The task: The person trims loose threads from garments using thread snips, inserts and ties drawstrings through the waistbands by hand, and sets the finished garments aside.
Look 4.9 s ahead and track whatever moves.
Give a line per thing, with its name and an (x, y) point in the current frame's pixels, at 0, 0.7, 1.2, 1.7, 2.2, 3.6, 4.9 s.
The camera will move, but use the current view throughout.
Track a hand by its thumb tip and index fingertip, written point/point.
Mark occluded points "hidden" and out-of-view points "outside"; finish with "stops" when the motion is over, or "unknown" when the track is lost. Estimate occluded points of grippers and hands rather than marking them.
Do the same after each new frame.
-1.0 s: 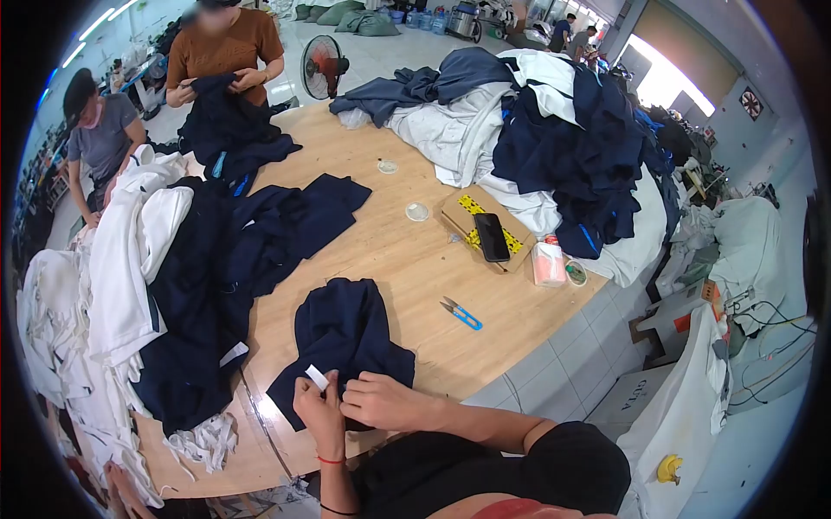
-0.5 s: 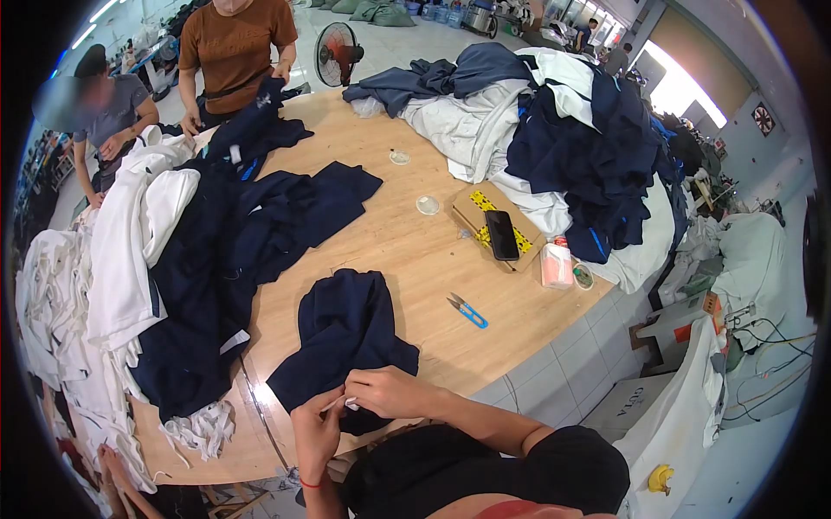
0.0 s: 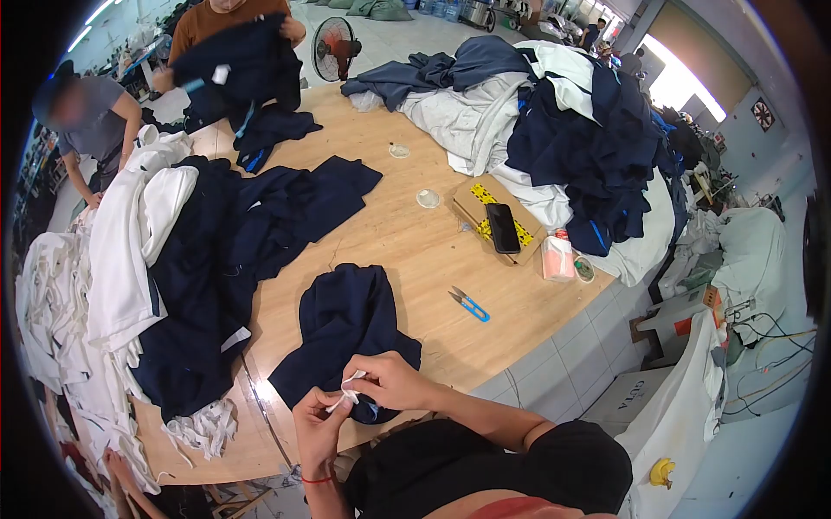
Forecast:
navy blue garment: (348, 333) (346, 333) (348, 333) (347, 333) (349, 332) (323, 354) (329, 343)
white fabric drawstring strip: (349, 393) (346, 394) (331, 396) (331, 394) (338, 388) (342, 396) (346, 384)
left hand: (348, 399)/(338, 402) (348, 404)/(340, 395) (332, 396)/(328, 388) (329, 399)/(320, 388) (340, 394)/(333, 386) (312, 386)/(316, 389) (335, 404)/(335, 397)
right hand: (347, 386)/(349, 380) (341, 391)/(347, 392) (341, 394)/(335, 377) (344, 398)/(336, 385) (352, 393)/(357, 388) (368, 401)/(375, 403) (351, 380)/(342, 376)

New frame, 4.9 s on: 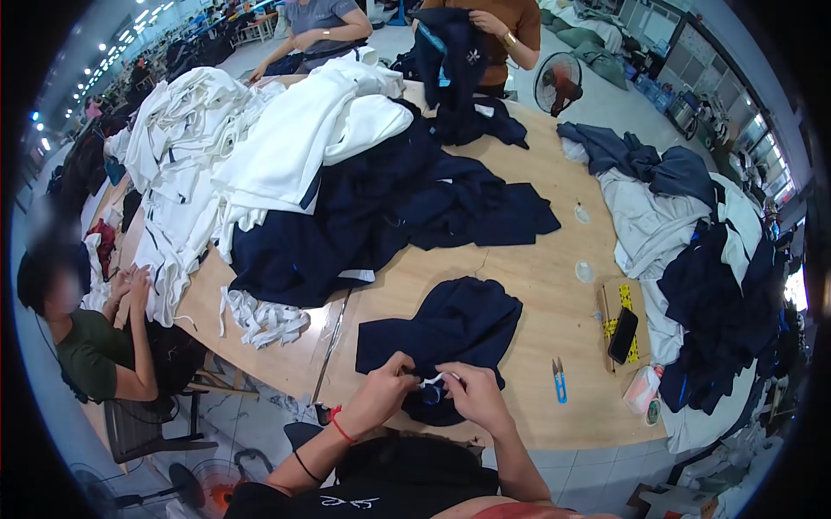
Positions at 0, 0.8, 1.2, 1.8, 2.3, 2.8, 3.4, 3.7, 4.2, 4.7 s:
navy blue garment: (448, 339) (446, 340) (445, 339) (445, 338) (442, 330) (434, 332) (441, 331) (436, 328) (426, 336) (426, 337)
white fabric drawstring strip: (435, 379) (408, 394) (410, 390) (415, 383) (422, 376) (423, 373) (414, 374) (411, 360) (415, 378) (419, 401)
left hand: (412, 387)/(416, 383) (405, 392)/(410, 398) (409, 408)/(418, 412) (411, 389)/(414, 379) (407, 381)/(415, 376) (403, 389)/(412, 380) (416, 383)/(417, 378) (410, 371)/(412, 365) (408, 386)/(408, 381) (399, 402)/(403, 387)
right hand: (444, 379)/(438, 371) (420, 423)/(407, 407) (423, 413)/(416, 405) (428, 386)/(422, 381) (425, 378)/(420, 372) (418, 375)/(415, 355) (425, 381)/(423, 360) (423, 375)/(423, 355) (424, 382)/(426, 378) (429, 415)/(422, 398)

